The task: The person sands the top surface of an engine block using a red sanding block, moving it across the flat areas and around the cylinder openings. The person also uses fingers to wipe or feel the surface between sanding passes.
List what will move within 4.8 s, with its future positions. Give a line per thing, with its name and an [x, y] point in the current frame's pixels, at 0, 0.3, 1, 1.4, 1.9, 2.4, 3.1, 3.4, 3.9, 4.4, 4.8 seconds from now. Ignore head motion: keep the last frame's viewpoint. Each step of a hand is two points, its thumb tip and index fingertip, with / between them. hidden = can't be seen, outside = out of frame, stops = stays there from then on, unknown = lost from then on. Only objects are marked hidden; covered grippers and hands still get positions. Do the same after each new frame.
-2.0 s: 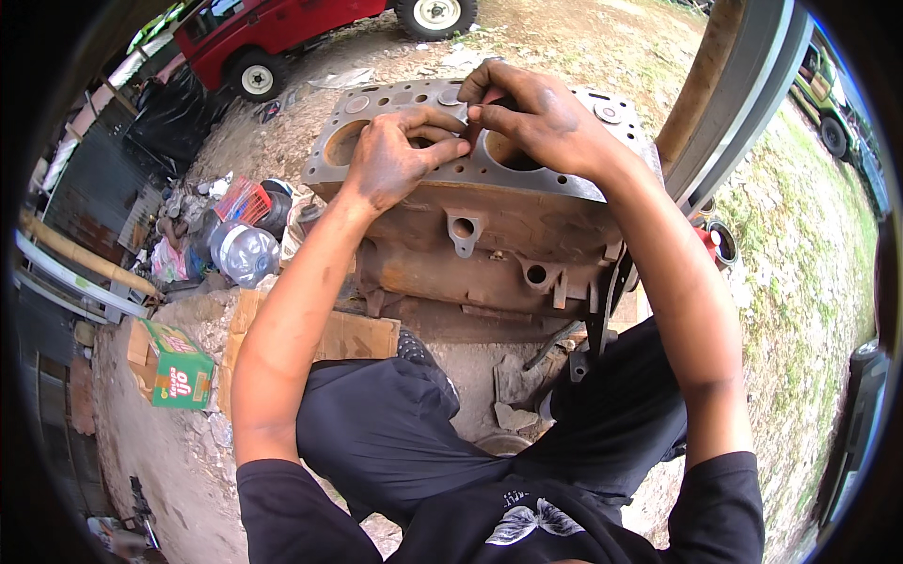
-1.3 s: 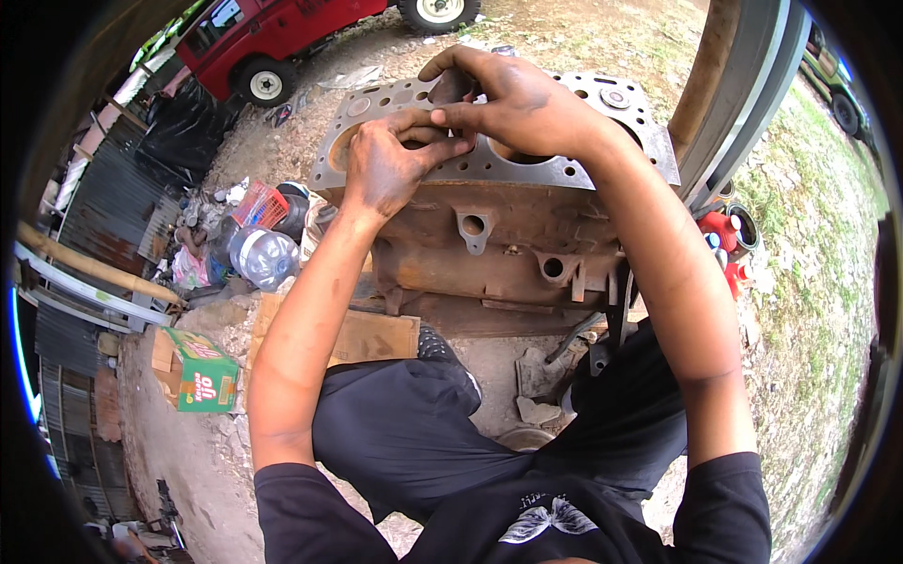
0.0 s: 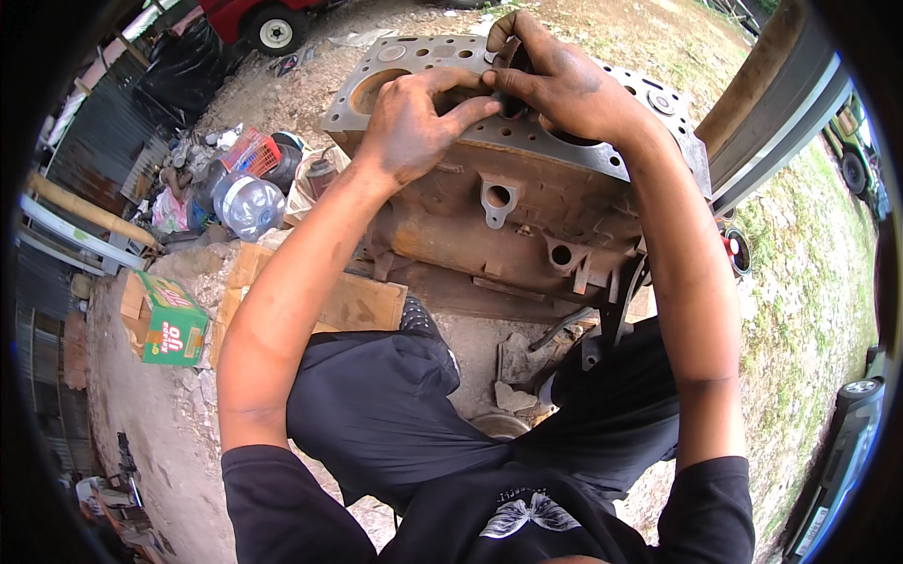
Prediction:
red folded sandpaper: [515, 62] [533, 53] [533, 48] [530, 52] [524, 62] [530, 56] [510, 64] [505, 66] [521, 101] stops
left hand: [495, 108]/[485, 93] [512, 113]/[500, 94] [514, 116]/[498, 90] [510, 116]/[497, 90] [474, 108]/[465, 99] [479, 107]/[470, 97] [481, 108]/[470, 96] [480, 109]/[469, 101] [482, 109]/[470, 102] [466, 71]/[461, 66] [519, 26]/[512, 94]
right hand: [492, 76]/[500, 56] [508, 73]/[491, 36] [489, 70]/[507, 42] [487, 72]/[525, 65] [497, 85]/[516, 76] [510, 92]/[514, 79] [487, 76]/[519, 61] [488, 73]/[509, 69] [497, 72]/[502, 79] [510, 88]/[504, 84] [500, 87]/[502, 81]

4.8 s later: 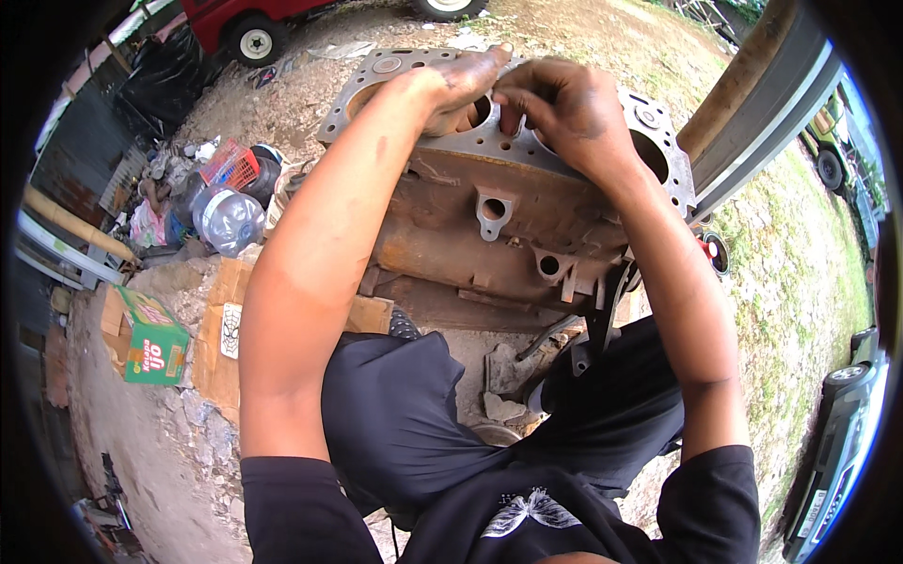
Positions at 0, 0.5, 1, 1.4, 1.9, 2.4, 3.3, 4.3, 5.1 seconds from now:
red folded sandpaper: [511, 117] [509, 122] [502, 115] [506, 120] [518, 125] [637, 77] [625, 99] [620, 64] [582, 126]
left hand: [515, 43]/[502, 109] [477, 27]/[454, 61] [354, 98]/[359, 100] [394, 71]/[401, 81] [455, 101]/[460, 98] [460, 191]/[459, 145] [462, 198]/[466, 139] [507, 106]/[508, 97] [568, 135]/[572, 99]
right hand: [497, 102]/[498, 97] [500, 104]/[502, 102] [495, 96]/[496, 93] [498, 111]/[497, 105] [522, 112]/[516, 103] [673, 56]/[675, 47] [671, 77]/[665, 66] [631, 71]/[655, 26] [612, 139]/[612, 115]

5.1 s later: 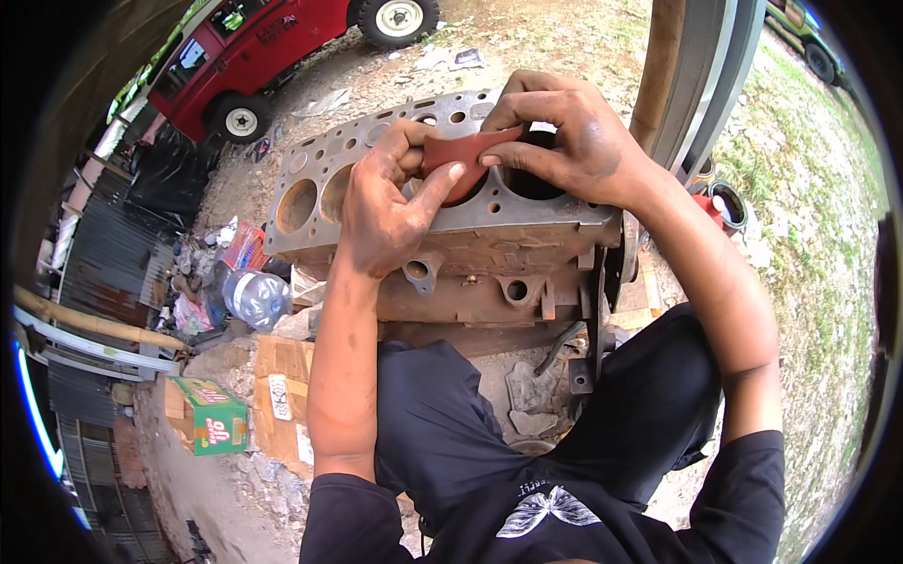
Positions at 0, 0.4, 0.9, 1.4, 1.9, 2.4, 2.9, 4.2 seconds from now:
red folded sandpaper: [463, 155] [463, 165] [463, 175] [463, 185] hidden hidden hidden [436, 169]
left hand: [455, 170]/[446, 130] [520, 182]/[457, 205] [501, 179]/[454, 206] [506, 184]/[447, 213] [520, 196]/[448, 222] [511, 216]/[453, 216] [500, 198]/[452, 216] [433, 188]/[427, 166]
right hand: [500, 155]/[491, 128] [491, 118]/[487, 98] [486, 132]/[482, 112] [484, 138]/[487, 120] [483, 126]/[485, 115] [487, 130]/[489, 124] [492, 136]/[494, 122] [501, 133]/[508, 127]

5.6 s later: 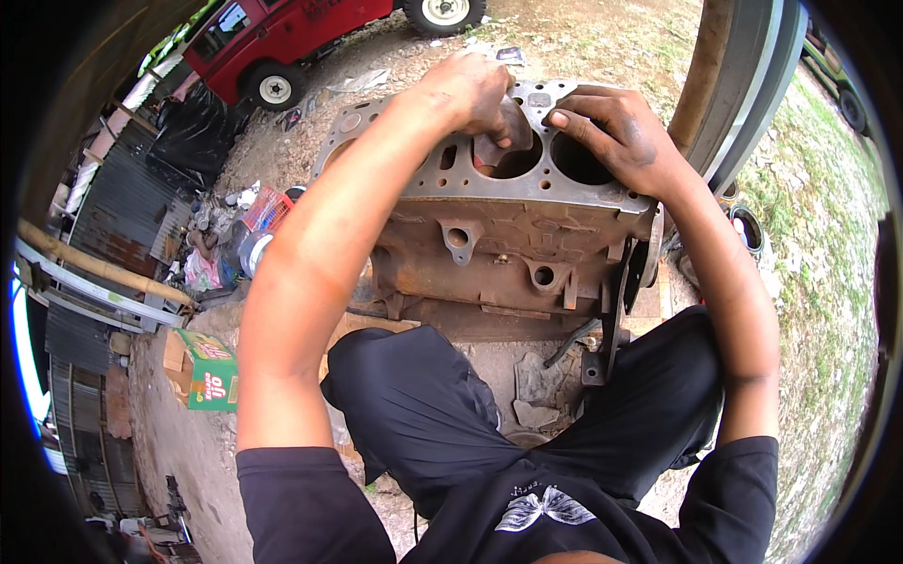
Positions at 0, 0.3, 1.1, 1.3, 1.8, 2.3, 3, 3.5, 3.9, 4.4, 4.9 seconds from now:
red folded sandpaper: [504, 134] [503, 137] [501, 131] [501, 140] [492, 130] [491, 144] [423, 103] [410, 107] [508, 77] [642, 88] [649, 186]
left hand: [499, 143]/[499, 86] [497, 138]/[498, 89] [494, 138]/[500, 79] [504, 139]/[500, 71] [503, 136]/[491, 89] [502, 136]/[487, 92] [431, 94]/[432, 88] [404, 95]/[400, 90] [504, 73]/[498, 66] [589, 94]/[585, 91] [565, 151]/[552, 131]
right hand: [554, 118]/[562, 118] [551, 113]/[565, 116] [553, 117]/[562, 112] [552, 110]/[563, 110] [551, 106]/[566, 116] [560, 93]/[561, 90] [584, 78]/[571, 83] [598, 79]/[582, 66] [545, 135]/[521, 75] [645, 115]/[634, 89] [642, 217]/[641, 202]

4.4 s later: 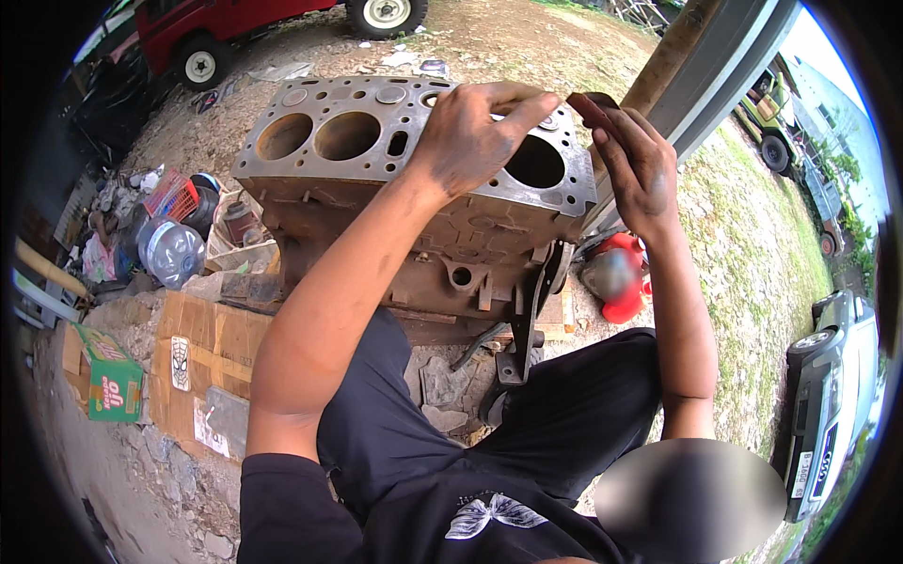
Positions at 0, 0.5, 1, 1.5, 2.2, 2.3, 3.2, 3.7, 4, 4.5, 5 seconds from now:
red folded sandpaper: [593, 111] [582, 196] [594, 207] [561, 193] [564, 198] [588, 204] [572, 197] [577, 195] [585, 196] [573, 197] [584, 191]
left hand: [548, 108]/[538, 105] [509, 156]/[496, 137] [492, 148]/[486, 130] [491, 141]/[482, 129] [490, 123]/[476, 125] [485, 121]/[474, 123] [486, 120]/[469, 125] [489, 118]/[474, 120] [489, 118]/[476, 122] stops
right hand: [590, 134]/[585, 110] [573, 222]/[573, 209] [583, 233]/[580, 214] [569, 231]/[568, 214] [571, 232]/[574, 217] [586, 235]/[588, 222] [576, 228]/[572, 216] [584, 231]/[575, 215] [583, 225]/[575, 209] stops

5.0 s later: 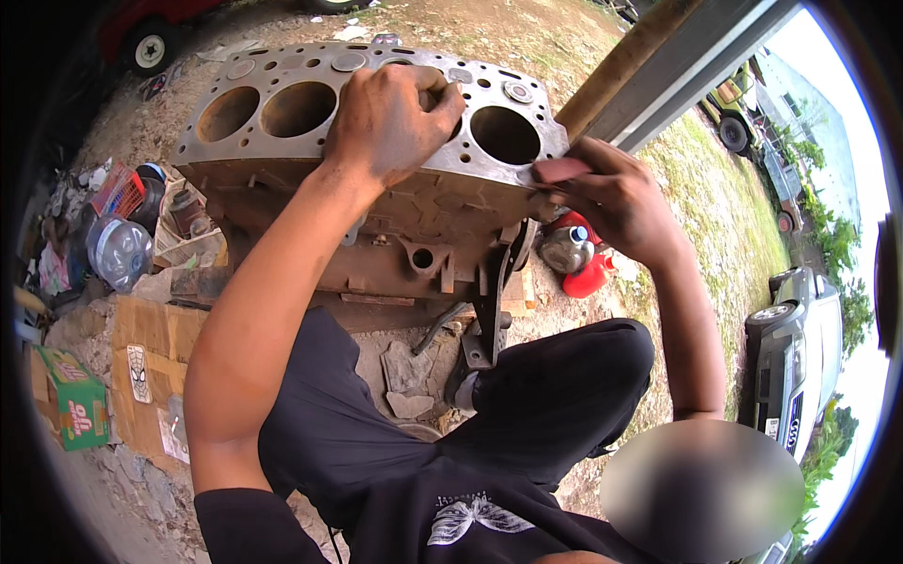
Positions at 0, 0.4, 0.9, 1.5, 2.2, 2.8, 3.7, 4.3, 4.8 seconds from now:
red folded sandpaper: [560, 171] [529, 166] [562, 186] [591, 154] [590, 154] [570, 188] [550, 149] [554, 161] [547, 151]
left hand: [457, 93]/[438, 100] [454, 100]/[440, 103] [453, 102]/[436, 109] [445, 109]/[429, 120] [453, 133]/[431, 137] [462, 157]/[446, 149] [466, 153]/[452, 144] [463, 155]/[451, 145] [457, 158]/[452, 145]
right hand: [559, 202]/[553, 186] [536, 205]/[529, 183] [553, 215]/[546, 194] [587, 175]/[576, 154] [561, 192]/[561, 160] [571, 221]/[554, 184] [563, 199]/[558, 191] [569, 214]/[551, 186] [559, 197]/[555, 183]

